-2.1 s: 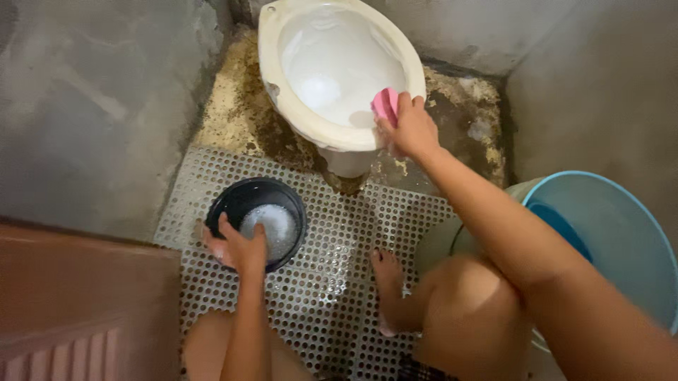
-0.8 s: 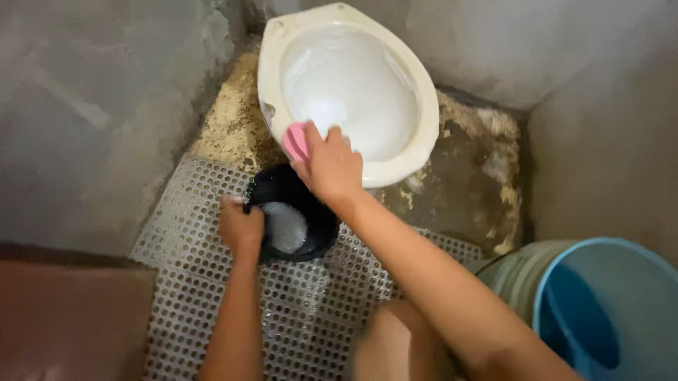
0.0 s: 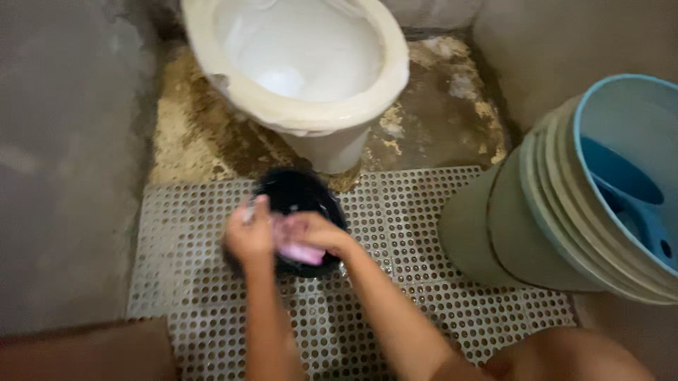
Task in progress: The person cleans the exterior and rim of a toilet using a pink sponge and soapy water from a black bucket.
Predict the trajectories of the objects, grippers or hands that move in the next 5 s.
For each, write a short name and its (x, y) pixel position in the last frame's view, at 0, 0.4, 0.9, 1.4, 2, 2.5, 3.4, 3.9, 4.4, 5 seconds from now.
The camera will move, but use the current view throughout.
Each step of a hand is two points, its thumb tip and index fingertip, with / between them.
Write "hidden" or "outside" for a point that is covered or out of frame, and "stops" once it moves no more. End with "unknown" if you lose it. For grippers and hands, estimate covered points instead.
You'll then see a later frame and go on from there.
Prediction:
pink scrubbing sponge: (297, 243) (365, 139) (369, 143) (362, 161) (354, 159) (358, 153) (356, 148) (291, 217) (296, 183) (335, 183)
left hand: (262, 200)/(250, 201) (265, 195)/(256, 219) (280, 199)/(266, 195) (260, 187)/(250, 213) (259, 185)/(249, 185) (259, 191)/(257, 213) (260, 189)/(257, 203) (262, 189)/(257, 198) (249, 197)/(244, 217) (239, 200)/(236, 225)
right hand: (286, 236)/(281, 227) (376, 134)/(373, 135) (376, 136)/(374, 136) (375, 146)/(375, 147) (361, 148)/(364, 151) (371, 147)/(367, 147) (365, 139)/(364, 140) (292, 228)/(297, 205) (310, 193)/(304, 180) (340, 188)/(322, 188)

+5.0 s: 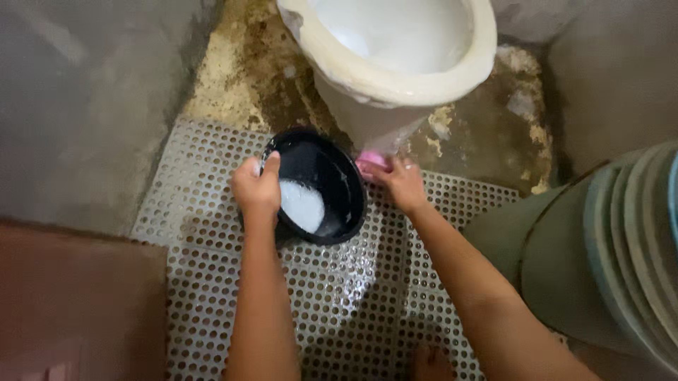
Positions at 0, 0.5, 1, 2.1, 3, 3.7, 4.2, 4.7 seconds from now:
pink scrubbing sponge: (373, 164) (386, 140) (403, 124) (401, 144) (401, 139) (395, 151) (402, 158) (390, 169)
right hand: (376, 171)/(358, 165) (384, 148)/(386, 134) (404, 133)/(405, 119) (415, 129)/(421, 132) (415, 125)/(403, 126) (411, 139)/(411, 145) (415, 139)/(402, 154) (397, 157)/(392, 169)

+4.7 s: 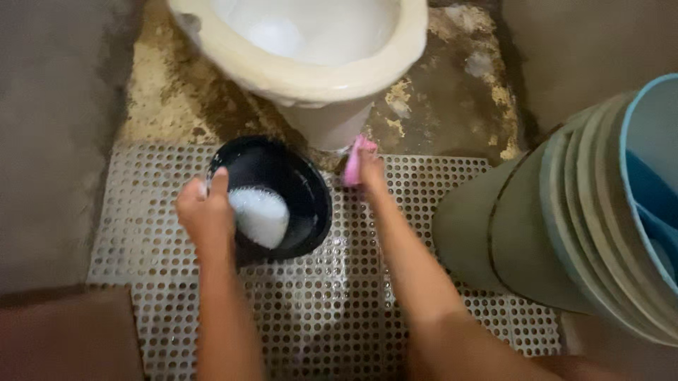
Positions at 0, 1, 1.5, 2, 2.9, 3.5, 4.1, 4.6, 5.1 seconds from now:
pink scrubbing sponge: (357, 161) (317, 153) (319, 117) (325, 110) (300, 165) (295, 155) (289, 145) (271, 120) (234, 77)
small black bucket: (268, 199) (255, 205) (235, 213) (239, 212) (219, 219) (216, 233) (207, 214) (208, 219) (198, 217)
left hand: (220, 170)/(207, 202) (210, 178)/(208, 203) (180, 192)/(184, 216) (185, 195)/(188, 222) (197, 184)/(185, 179) (227, 187)/(215, 171) (186, 182)/(181, 174) (199, 176)/(182, 163) (202, 173)/(191, 162)
right hand: (361, 147)/(359, 160) (339, 175)/(310, 152) (342, 149)/(319, 135) (338, 139)/(322, 125) (314, 185)/(304, 166) (256, 231)/(245, 216) (304, 165)/(293, 149) (280, 136)/(261, 117) (241, 94)/(232, 81)

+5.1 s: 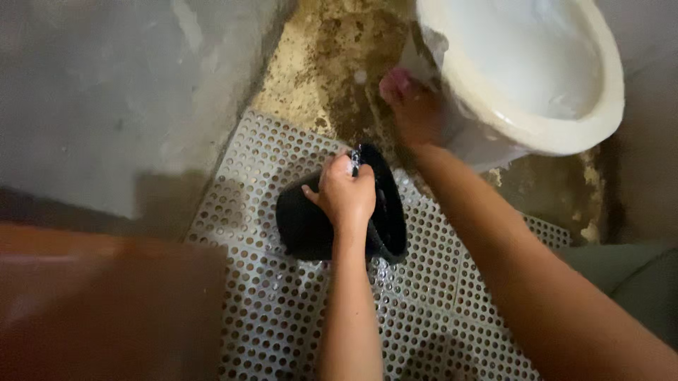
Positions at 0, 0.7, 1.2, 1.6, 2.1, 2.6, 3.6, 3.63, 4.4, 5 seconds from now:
pink scrubbing sponge: (397, 86) (427, 134) (457, 143) (473, 146) (437, 170) (445, 174) (481, 162) (476, 166) (469, 162) (426, 191)
small black bucket: (343, 206) (353, 203) (350, 209) (352, 204) (354, 209) (357, 205) (354, 210) (356, 208) (354, 212) (333, 182)
left hand: (364, 167)/(350, 154) (360, 168)/(345, 151) (356, 170)/(343, 153) (354, 168)/(340, 151) (347, 173)/(339, 154) (345, 173)/(336, 157) (348, 177)/(339, 160) (348, 177)/(340, 160) (334, 181)/(329, 183) (291, 193)/(289, 209)
right hand: (397, 103)/(392, 88) (430, 161)/(424, 139) (455, 174)/(451, 162) (465, 176)/(464, 161) (439, 195)/(431, 173) (453, 190)/(447, 178) (482, 177)/(468, 166) (475, 184)/(459, 171) (461, 184)/(459, 167) (440, 196)/(431, 197)

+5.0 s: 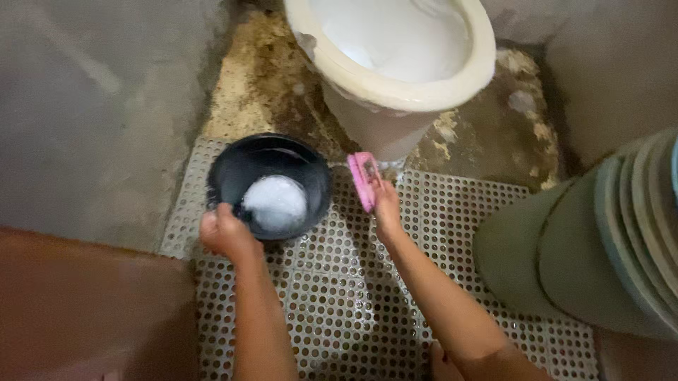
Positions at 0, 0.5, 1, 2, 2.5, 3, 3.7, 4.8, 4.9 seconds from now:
pink scrubbing sponge: (364, 180) (307, 198) (297, 181) (381, 123) (353, 122) (352, 141) (330, 102) (358, 149) (371, 137)
small black bucket: (269, 187) (300, 211) (260, 192) (238, 208) stops
left hand: (227, 203)/(226, 218) (287, 192)/(274, 180) (217, 201)/(207, 215) (395, 132)/(365, 133) (359, 117)/(338, 108) (356, 137)/(337, 129) (333, 93)/(337, 94) (369, 148)/(340, 136) (383, 143)/(345, 134)
right hand: (377, 181)/(371, 184) (316, 210)/(313, 198) (313, 175)/(306, 178) (449, 50)/(447, 37) (447, 53)/(441, 48) (442, 46)/(436, 44) (440, 49)/(438, 46) (446, 49)/(441, 45) (448, 49)/(441, 43)

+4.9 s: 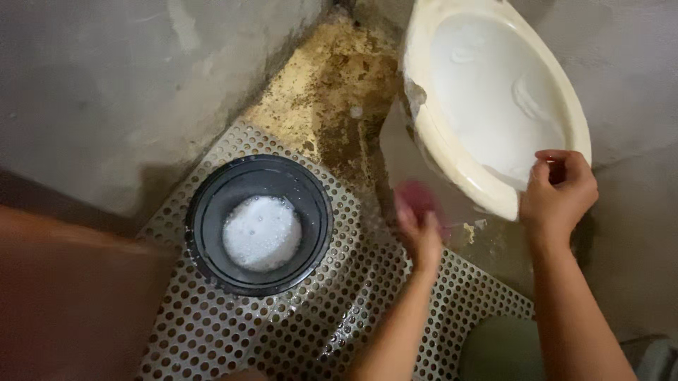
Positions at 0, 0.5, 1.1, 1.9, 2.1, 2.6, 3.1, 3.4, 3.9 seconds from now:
pink scrubbing sponge: (418, 205) (416, 205) (408, 170) (388, 191) (384, 114) (384, 118) (419, 209) (419, 195) (422, 195)
left hand: (428, 217)/(394, 189) (422, 217)/(391, 187) (413, 168)/(397, 159) (392, 181)/(390, 172) (379, 107)/(383, 100) (386, 127)/(389, 117) (426, 211)/(400, 195) (424, 187)/(400, 172) (435, 201)/(400, 180)

